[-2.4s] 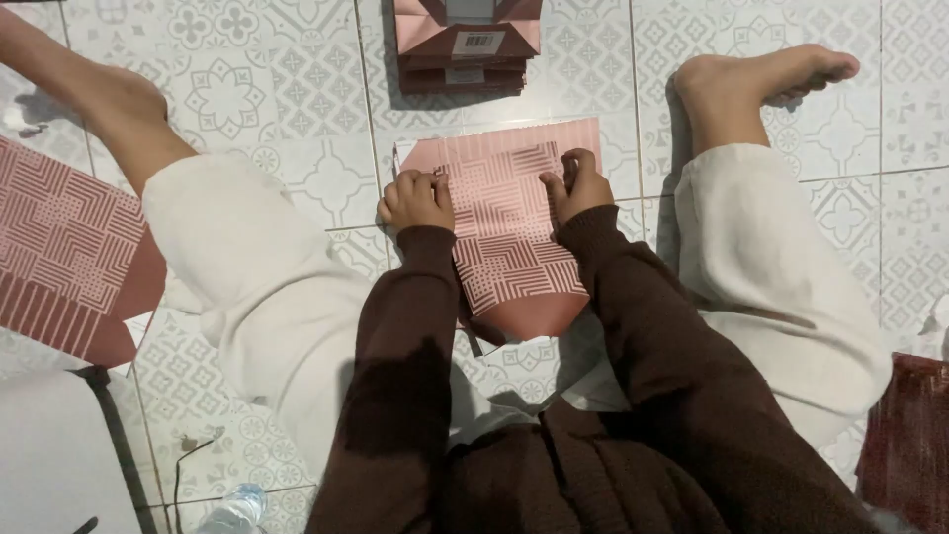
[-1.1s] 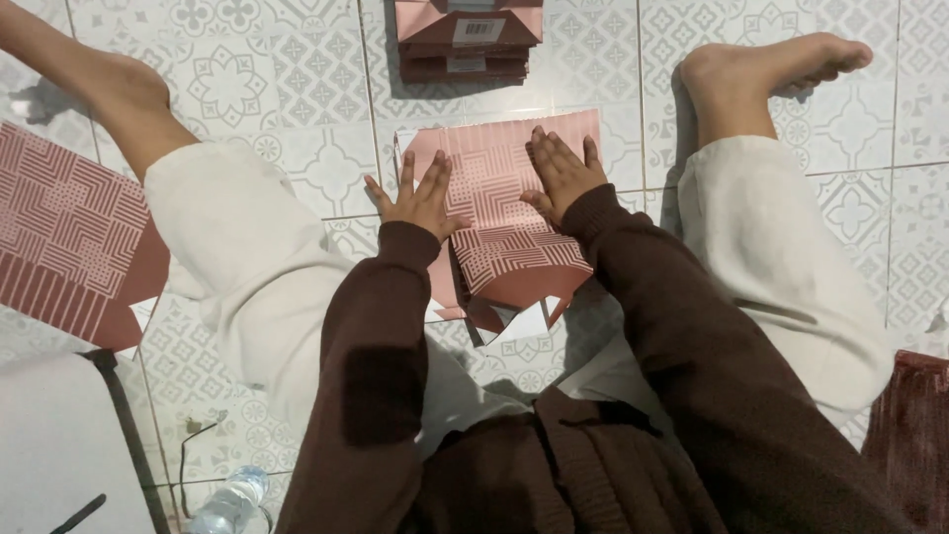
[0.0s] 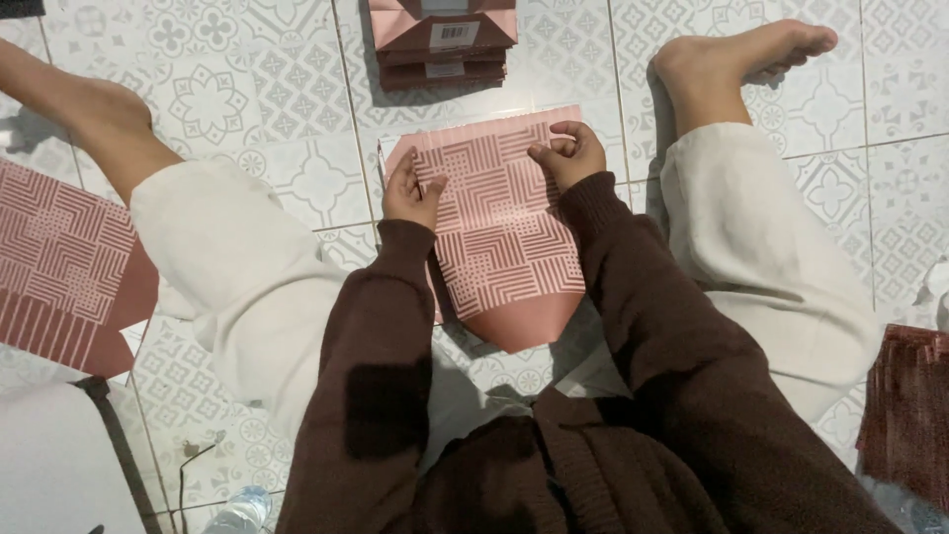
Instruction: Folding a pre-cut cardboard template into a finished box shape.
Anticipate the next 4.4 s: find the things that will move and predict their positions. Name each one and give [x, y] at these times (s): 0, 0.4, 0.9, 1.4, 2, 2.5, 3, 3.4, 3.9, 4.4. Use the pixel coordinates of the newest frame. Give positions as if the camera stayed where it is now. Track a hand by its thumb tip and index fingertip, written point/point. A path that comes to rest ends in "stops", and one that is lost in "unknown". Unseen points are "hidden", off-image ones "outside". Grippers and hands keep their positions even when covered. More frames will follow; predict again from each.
pink patterned cardboard box template: [501, 234] [495, 214] [499, 213] [498, 212] [499, 213] [496, 212] [498, 206] [496, 207] [502, 213] [495, 207]
left hand: [441, 177]/[408, 149] [450, 167]/[423, 135] [458, 193]/[446, 153] [420, 239]/[465, 217] [447, 244]/[466, 224] [442, 252]/[463, 235] [454, 248]/[471, 229] [449, 298]/[442, 218] [466, 297]/[432, 232] [469, 299]/[432, 233]
right hand: [532, 150]/[553, 134] [531, 143]/[547, 124] [522, 180]/[513, 135] [548, 171]/[523, 139] [550, 211]/[535, 206] [551, 211]/[534, 212] [586, 257]/[583, 231] [551, 268]/[562, 243] [546, 282]/[557, 248] [554, 268]/[560, 238]

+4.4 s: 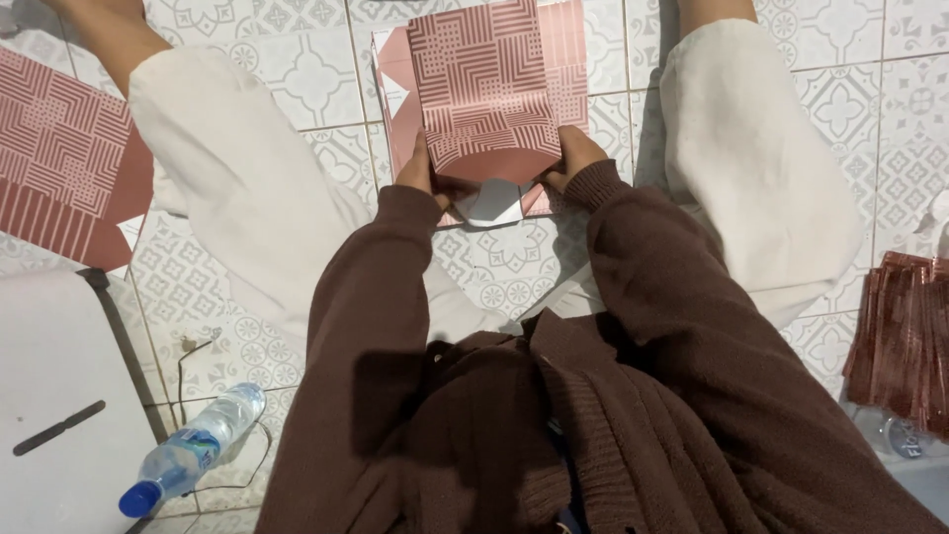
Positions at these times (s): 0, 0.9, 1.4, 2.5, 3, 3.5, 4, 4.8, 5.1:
pink patterned cardboard box template: [485, 102] [490, 91] [492, 90] [485, 86] [482, 76] [479, 76] [475, 75] [467, 85] [471, 81]
left hand: [456, 201]/[421, 130] [465, 202]/[465, 184] [478, 204]/[461, 193] [479, 198]/[465, 175] [522, 224]/[525, 176] [537, 211]/[527, 169] [552, 193]/[538, 151] [546, 260]/[545, 234] [525, 92]/[512, 45]
right hand: [543, 172]/[550, 141] [544, 179]/[564, 173] [520, 189]/[528, 181] [519, 201]/[527, 173] [520, 178]/[525, 166] [544, 146]/[548, 129] stops

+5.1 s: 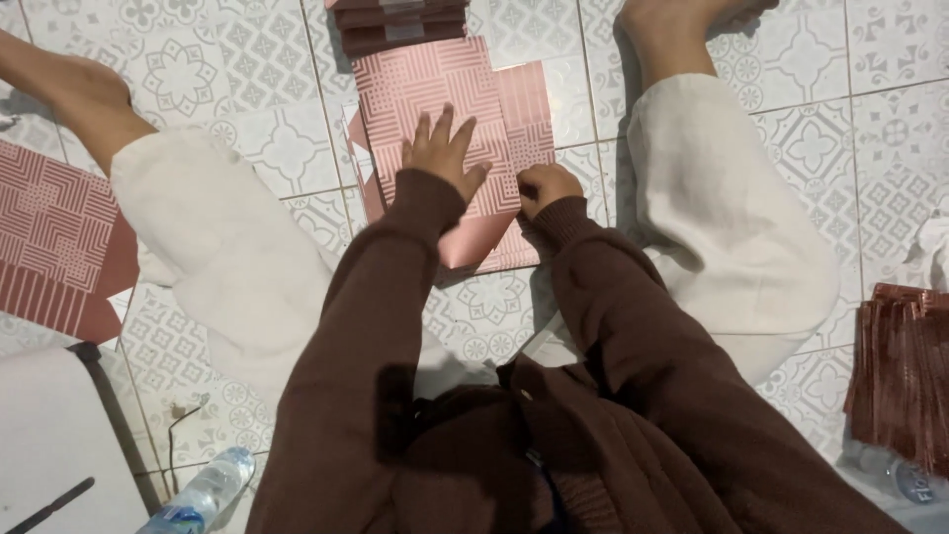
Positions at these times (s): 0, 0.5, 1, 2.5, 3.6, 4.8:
left hand: [487, 165]/[472, 120] [498, 155]/[482, 115] [506, 153]/[476, 109] [498, 202]/[488, 157] [513, 212]/[490, 170] [514, 209]/[485, 169]
right hand: [519, 196]/[519, 189] [505, 192]/[508, 178] [511, 187]/[511, 180] [501, 201]/[501, 193] [513, 202]/[514, 184] [515, 194]/[518, 191]

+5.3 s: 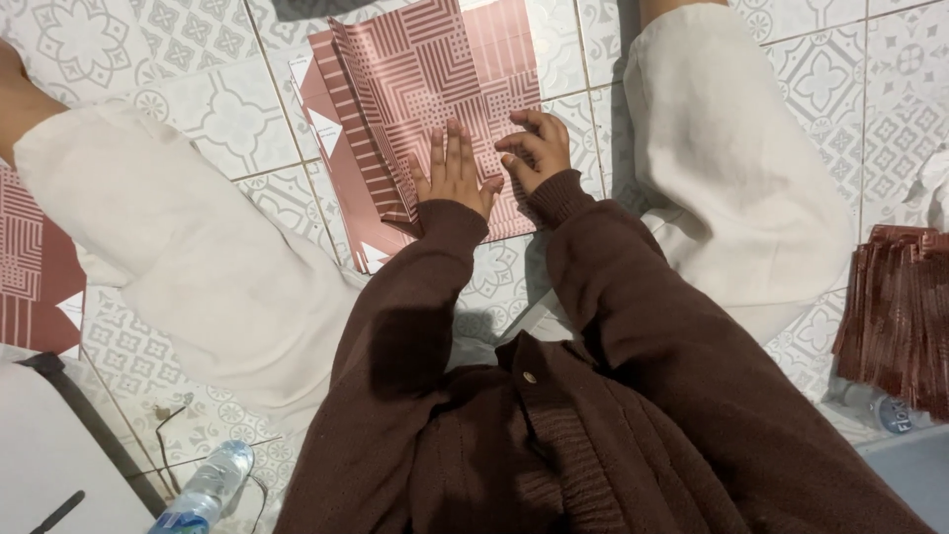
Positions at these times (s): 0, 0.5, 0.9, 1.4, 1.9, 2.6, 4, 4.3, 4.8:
pink patterned cardboard box template: [414, 119] [416, 119] [413, 118] [415, 118] [413, 125] [415, 119] [427, 113] [422, 109] [429, 106]
left hand: [500, 177]/[464, 132] [496, 175]/[465, 132] [498, 176]/[463, 132] [496, 178]/[464, 130] [498, 199]/[472, 150] [484, 214]/[481, 179] [519, 281]/[519, 267] [474, 225]/[474, 224] [453, 212]/[421, 223]
right hand: [502, 157]/[498, 147] [500, 161]/[499, 149] [501, 158]/[503, 154] [490, 161]/[484, 149] [490, 170]/[482, 155] [491, 181]/[478, 154] [484, 187]/[478, 152] stops

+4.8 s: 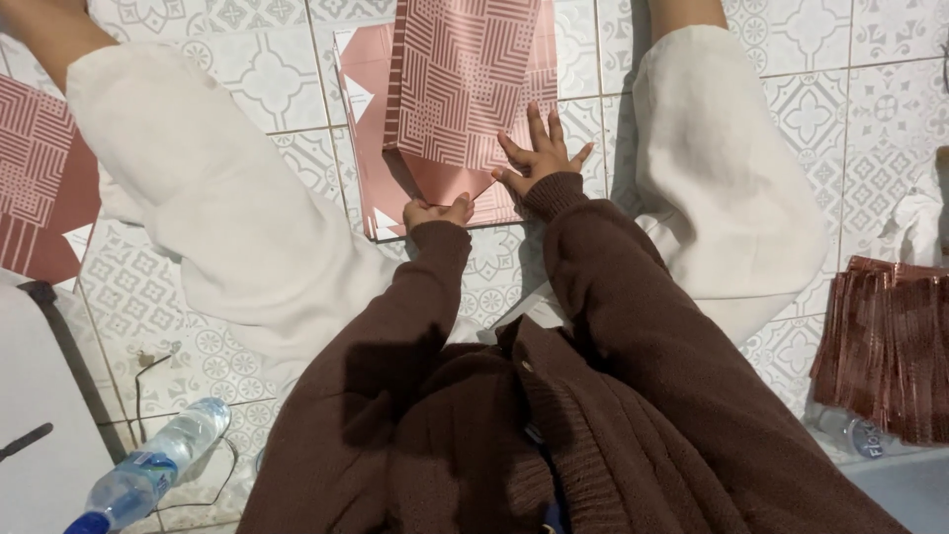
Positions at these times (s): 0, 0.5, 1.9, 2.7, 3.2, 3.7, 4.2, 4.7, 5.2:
pink patterned cardboard box template: [458, 89] [462, 92] [455, 91] [457, 106] [458, 99] [444, 94] [441, 91] [454, 82] [445, 75]
left hand: [466, 194]/[434, 201] [447, 198]/[413, 186] [467, 190]/[469, 190] [471, 155]/[463, 165] [479, 154]/[460, 168] [476, 164]/[455, 179] [469, 171]/[455, 187] [518, 176]/[505, 152] [516, 175]/[506, 105]
right hand: [494, 169]/[494, 135] [493, 170]/[497, 140] [493, 187]/[491, 140] [481, 171]/[483, 162] [495, 176]/[485, 170] [503, 159]/[494, 159] [503, 144]/[496, 145] [507, 134]/[516, 93] [510, 137]/[513, 122]

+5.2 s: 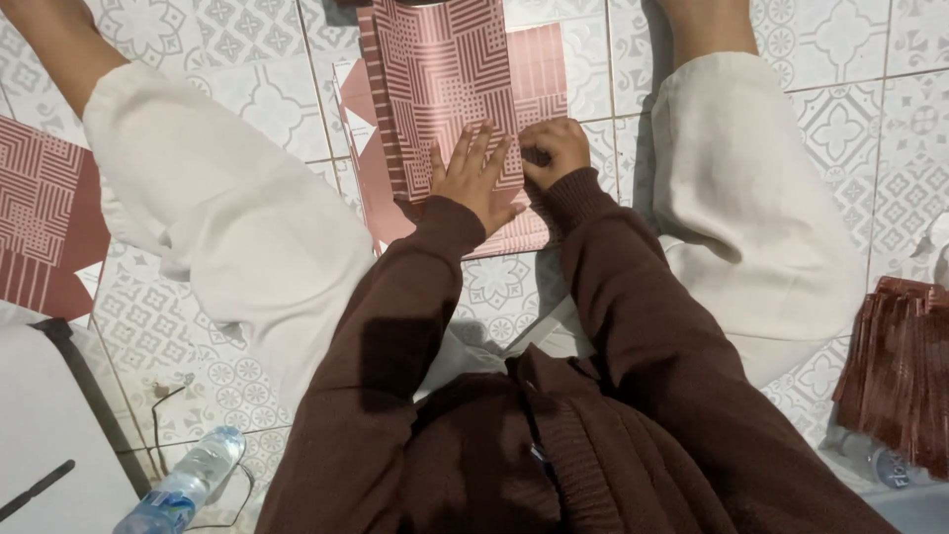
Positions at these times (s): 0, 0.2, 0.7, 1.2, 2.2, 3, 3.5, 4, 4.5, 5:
pink patterned cardboard box template: [445, 104] [444, 100] [440, 104] [436, 103] [445, 113] [455, 114] [458, 110] [459, 111] [462, 115] [460, 122]
left hand: [521, 208]/[508, 137] [514, 188]/[492, 127] [506, 193]/[492, 128] [508, 189]/[492, 126] [397, 223]/[388, 171] [431, 197]/[417, 154] [437, 194]/[435, 166] [433, 189]/[432, 162] [434, 203]/[429, 194] [457, 189]/[450, 199]
right hand: [515, 162]/[517, 147] [515, 163]/[518, 147] [517, 161]/[518, 150] [501, 164]/[502, 151] [494, 183]/[497, 158] [516, 187]/[514, 149] [517, 185]/[514, 147] [520, 186]/[516, 149] [455, 215]/[459, 188] [492, 214]/[497, 226]

